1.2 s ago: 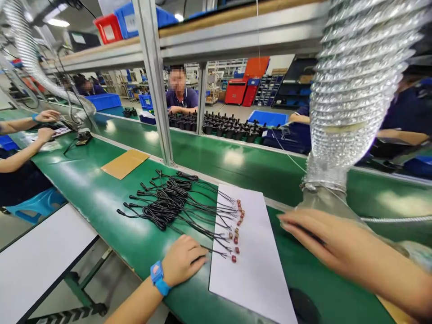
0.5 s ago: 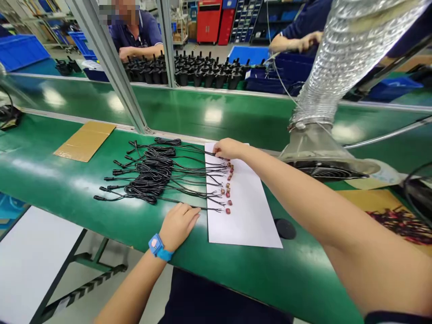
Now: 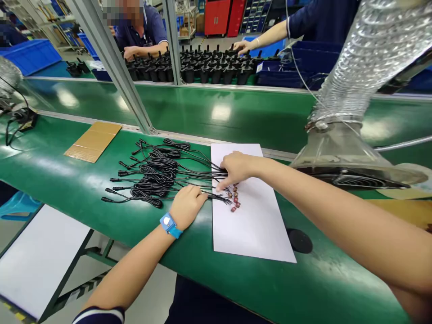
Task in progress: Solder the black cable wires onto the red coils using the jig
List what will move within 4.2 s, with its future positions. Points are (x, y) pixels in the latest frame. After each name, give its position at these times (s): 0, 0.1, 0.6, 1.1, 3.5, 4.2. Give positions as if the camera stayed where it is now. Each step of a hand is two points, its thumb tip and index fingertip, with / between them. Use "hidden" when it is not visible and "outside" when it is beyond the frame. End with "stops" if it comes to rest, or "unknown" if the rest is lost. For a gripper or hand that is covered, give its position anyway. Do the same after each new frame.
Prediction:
black cable bundle with red coils: (164, 173) (164, 173) (163, 178) (154, 179) (164, 96) (166, 99)
left hand: (205, 198)/(204, 198) (206, 196)/(204, 196) (231, 236)/(219, 224) (234, 245)/(220, 230) (190, 186)/(191, 187) (195, 187)/(191, 168)
right hand: (216, 189)/(228, 176) (216, 201)/(221, 173) (215, 183)/(216, 176) (212, 179)/(210, 180) (195, 94)/(201, 83) (285, 230)/(256, 195)

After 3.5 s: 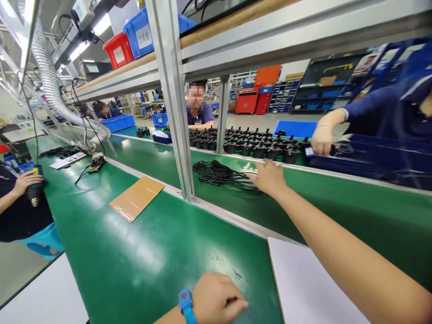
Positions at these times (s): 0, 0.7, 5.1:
black cable bundle with red coils: (219, 174) (177, 179) (177, 179)
left hand: (245, 309)/(244, 307) outside/(249, 276) (112, 273)/(100, 267)
right hand: (251, 175)/(257, 165) outside unknown

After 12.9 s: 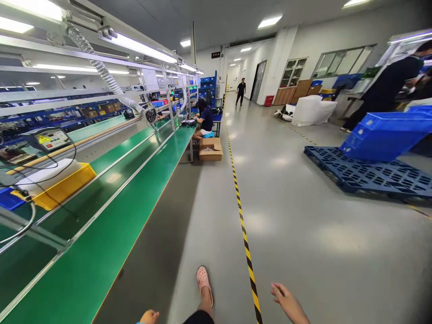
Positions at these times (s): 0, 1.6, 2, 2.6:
right hand: (271, 270)/(271, 276) (250, 155)/(252, 156) (245, 149)/(246, 151) (231, 140)/(232, 141)

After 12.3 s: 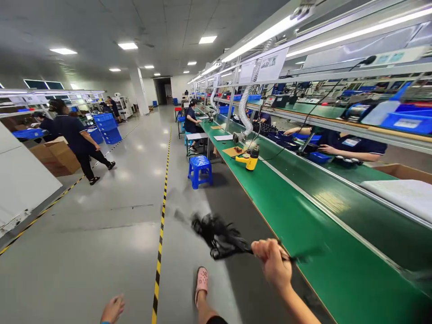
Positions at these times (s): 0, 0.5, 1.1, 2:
black cable bundle: (221, 237) (198, 168) (189, 143) (205, 124)

